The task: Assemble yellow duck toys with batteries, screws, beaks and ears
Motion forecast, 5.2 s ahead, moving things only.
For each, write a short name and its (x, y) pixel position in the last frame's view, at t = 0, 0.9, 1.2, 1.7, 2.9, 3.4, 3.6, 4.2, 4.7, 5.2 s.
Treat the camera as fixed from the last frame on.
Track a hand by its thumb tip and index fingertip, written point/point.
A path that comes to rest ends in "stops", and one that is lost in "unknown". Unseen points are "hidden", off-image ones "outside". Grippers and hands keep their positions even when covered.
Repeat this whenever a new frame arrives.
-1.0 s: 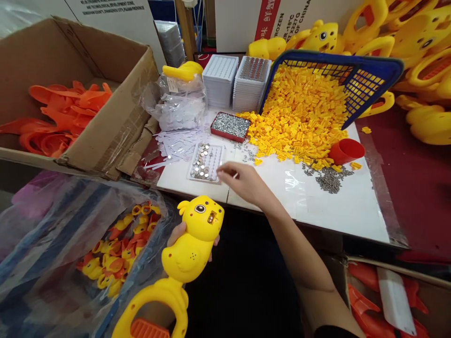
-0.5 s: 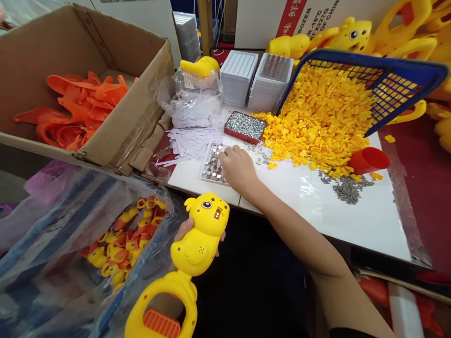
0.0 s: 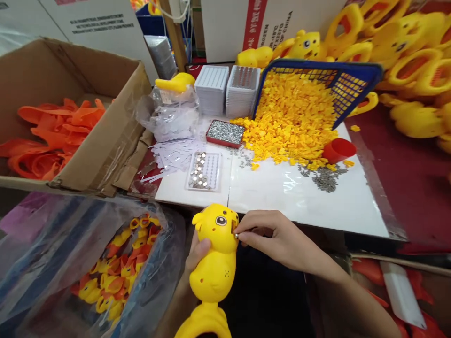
yellow duck toy body with loop handle: (213, 274) (249, 286) (251, 278) (266, 268) (267, 205) (277, 225) (278, 226) (287, 227) (286, 230) (290, 229)
silver button battery: (236, 236) (270, 245) hidden hidden hidden hidden hidden hidden hidden hidden
small yellow battery cover: hidden hidden hidden hidden hidden hidden (305, 195) (302, 203) (295, 208) (296, 204)
left hand: (205, 238)/(220, 226) (254, 253)/(233, 211) (257, 249)/(235, 207) (258, 239)/(254, 197) (280, 190)/(283, 171) (285, 223)/(293, 205) (283, 223)/(288, 204) (291, 219)/(299, 192) (292, 215)/(304, 203) (295, 207)/(301, 200)
right hand: (238, 235)/(234, 240) (268, 248)/(267, 247) (267, 238)/(274, 230) (290, 233)/(264, 201) (301, 176)/(286, 176) (309, 196)/(300, 187) (307, 199)/(302, 197) (306, 212)/(299, 212) (326, 183)/(322, 177) (326, 191)/(316, 194)

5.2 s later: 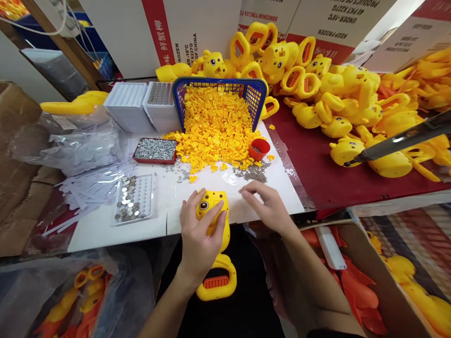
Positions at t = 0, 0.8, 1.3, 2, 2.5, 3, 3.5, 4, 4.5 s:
yellow duck toy body with loop handle: (217, 237) (220, 232) (219, 234) (244, 229) (251, 230) stops
dark green electric screwdriver: (405, 140) (405, 140) (405, 140) (400, 143) (387, 175) (363, 174) (355, 169) (350, 172) (355, 171)
small yellow battery cover: (221, 209) (223, 206) (225, 204) (251, 201) (256, 202) (257, 201) stops
small metal screw: (240, 192) (238, 195) hidden hidden (262, 205) (263, 197) stops
left hand: (221, 212)/(224, 204) (225, 211)/(232, 209) (225, 205)/(228, 207) (256, 202)/(252, 207) (261, 204)/(262, 205) (265, 205)/(260, 189) (262, 200)/(260, 192) (261, 200)/(261, 196) (263, 201)/(259, 185)
right hand: (244, 189)/(240, 194) (243, 199)/(236, 200) (279, 162)/(273, 167) (366, 158)/(349, 140) (357, 176)/(342, 179) (345, 179)/(337, 179) (332, 174)/(328, 172) (330, 176)/(326, 175) (314, 175)/(311, 182)

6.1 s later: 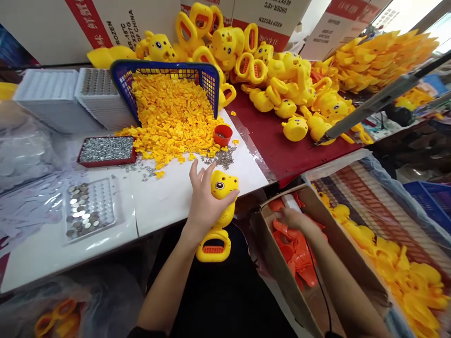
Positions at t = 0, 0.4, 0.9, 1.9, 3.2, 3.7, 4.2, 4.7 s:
yellow duck toy body with loop handle: (222, 212) (221, 213) (198, 254) (151, 266) (202, 202) (192, 213) (187, 218) (190, 223)
large orange beak piece: hidden (279, 207) (215, 201) (195, 230) (220, 155) (212, 166) (198, 171) (193, 186)
left hand: (234, 191)/(219, 165) (233, 195)/(210, 165) (206, 227)/(189, 196) (184, 242)/(173, 259) unknown

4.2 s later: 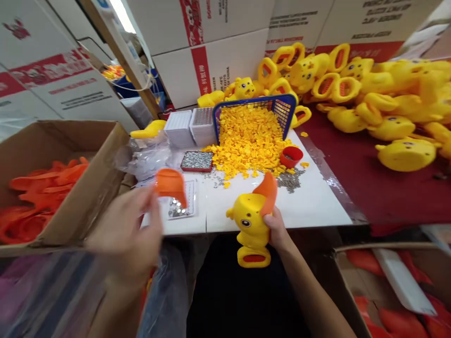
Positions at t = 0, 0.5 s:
large orange beak piece: (268, 192) (261, 205)
right hand: (264, 215)/(248, 201) (256, 228)/(242, 203)

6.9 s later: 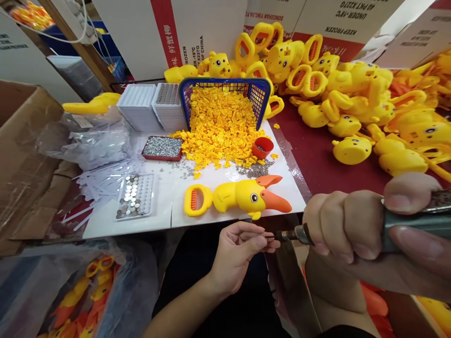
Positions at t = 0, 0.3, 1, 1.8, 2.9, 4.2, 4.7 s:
dark green electric screwdriver: hidden hidden (392, 226) (396, 225) (333, 151) (350, 186) (403, 211)
small metal screw: (268, 237) (265, 234) (261, 230) (259, 229) (254, 190) hidden hidden
small metal screw: hidden hidden hidden hidden hidden (219, 205) (264, 226)
left hand: (269, 238)/(262, 232) (267, 234)/(261, 229) (262, 230)/(257, 225) (263, 235)/(259, 211) (275, 211)/(253, 182) (212, 201)/(216, 201) (269, 227)/(262, 222)

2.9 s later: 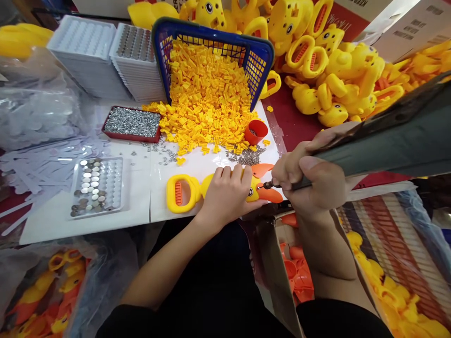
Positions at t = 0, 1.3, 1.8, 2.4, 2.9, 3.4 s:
dark green electric screwdriver: (373, 146) (394, 195) hidden hidden outside (405, 93)
small metal screw: hidden (209, 199) (263, 225) (263, 223) (267, 175) (252, 172)
left hand: (267, 201)/(246, 171) (201, 195)/(206, 195) (269, 227)/(260, 220) (262, 223)/(263, 218) (262, 198)/(243, 166) (261, 206)/(242, 168)
right hand: (294, 154)/(316, 145) (387, 184)/(404, 173) unknown

